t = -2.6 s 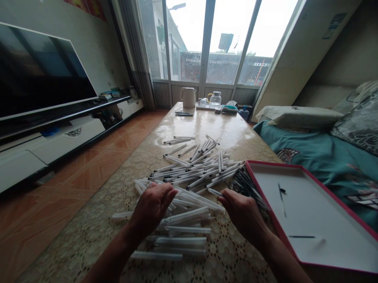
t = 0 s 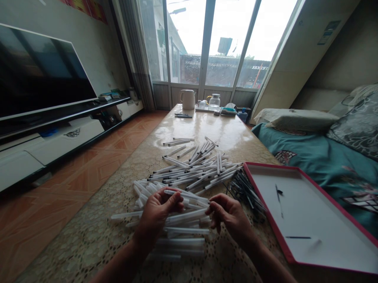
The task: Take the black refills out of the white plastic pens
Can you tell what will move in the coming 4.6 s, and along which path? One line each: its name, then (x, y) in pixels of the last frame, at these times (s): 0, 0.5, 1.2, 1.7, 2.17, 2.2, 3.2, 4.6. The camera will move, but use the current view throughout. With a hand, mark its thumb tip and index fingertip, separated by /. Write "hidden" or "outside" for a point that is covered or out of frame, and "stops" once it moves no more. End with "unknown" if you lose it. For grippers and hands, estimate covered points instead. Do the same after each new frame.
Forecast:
white plastic pen: (189, 197) (190, 197) (182, 199) (176, 202) hidden hidden hidden hidden
black pen refill: hidden (211, 203) (260, 175) hidden hidden hidden hidden hidden
white plastic pen: hidden hidden hidden (208, 187) (209, 187) (209, 186) (191, 205) (196, 217)
left hand: (183, 195)/(180, 194) (184, 195)/(182, 195) (180, 201)/(183, 197) (182, 205)/(184, 202) (182, 204)/(185, 204) (182, 204)/(185, 205) (185, 207)/(188, 205) (191, 215)/(183, 226)
right hand: (211, 202)/(211, 207) (213, 201)/(211, 205) (269, 180)/(272, 180) (227, 189)/(224, 183) (219, 185)/(213, 184) (219, 184)/(214, 183) (199, 211)/(197, 213) (202, 222)/(208, 230)

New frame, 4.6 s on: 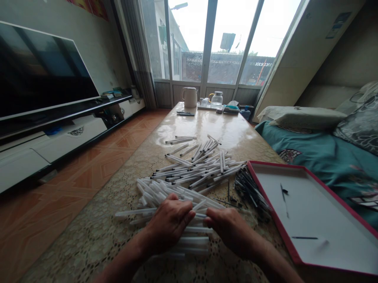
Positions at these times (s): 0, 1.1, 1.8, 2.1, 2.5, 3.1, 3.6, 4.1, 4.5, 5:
white plastic pen: (200, 215) (196, 200) (192, 196) (192, 196) (192, 196) (192, 196) (192, 197) (192, 197) (192, 197) (184, 192)
left hand: (194, 213)/(187, 224) (195, 199)/(195, 198) (187, 194)/(185, 195) (187, 194)/(185, 194) (188, 194)/(186, 194) (189, 194)/(186, 194) (188, 194)/(186, 193) (189, 194)/(186, 194) (188, 193)/(185, 194) (182, 190)/(179, 189)
right hand: (206, 220)/(212, 229) (213, 202)/(212, 216) (212, 203)/(211, 206) (212, 203)/(211, 206) (212, 203)/(211, 205) (213, 202)/(211, 207) (213, 202)/(212, 210) (213, 201)/(212, 210) (213, 201)/(211, 205) (219, 197)/(219, 200)

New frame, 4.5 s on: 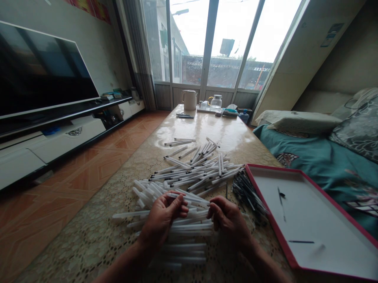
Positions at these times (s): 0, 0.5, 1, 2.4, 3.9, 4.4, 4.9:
white plastic pen: (191, 200) (182, 194) (178, 195) hidden hidden hidden hidden
black pen refill: (210, 205) (210, 201) (247, 174) hidden hidden hidden hidden
pile of empty white pen barrels: (174, 218) (174, 218) (174, 218) (169, 201) (167, 187) (169, 189) (169, 189)
white plastic pen: hidden hidden hidden hidden hidden (210, 174) (201, 203)
left hand: (186, 196)/(184, 196) (180, 192)/(177, 191) (181, 197)/(182, 193) (181, 231)/(196, 214) (181, 216)/(191, 193) (195, 236)/(207, 220) (190, 219)/(189, 209)
right hand: (211, 204)/(210, 208) (217, 200)/(217, 204) (252, 186)/(255, 187) (198, 218)/(193, 197) (211, 176)/(205, 174) (212, 175)/(207, 174) (218, 207)/(218, 206)

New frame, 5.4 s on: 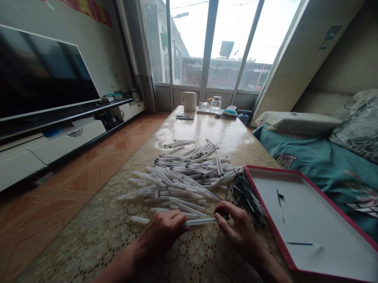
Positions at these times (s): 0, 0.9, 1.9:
white plastic pen: (195, 222) (193, 230) (191, 218)
left hand: (188, 226)/(184, 227) (187, 220)/(179, 240) (192, 218)/(191, 216)
right hand: (215, 216)/(214, 220) (203, 233)/(206, 238) (202, 221)/(200, 227)

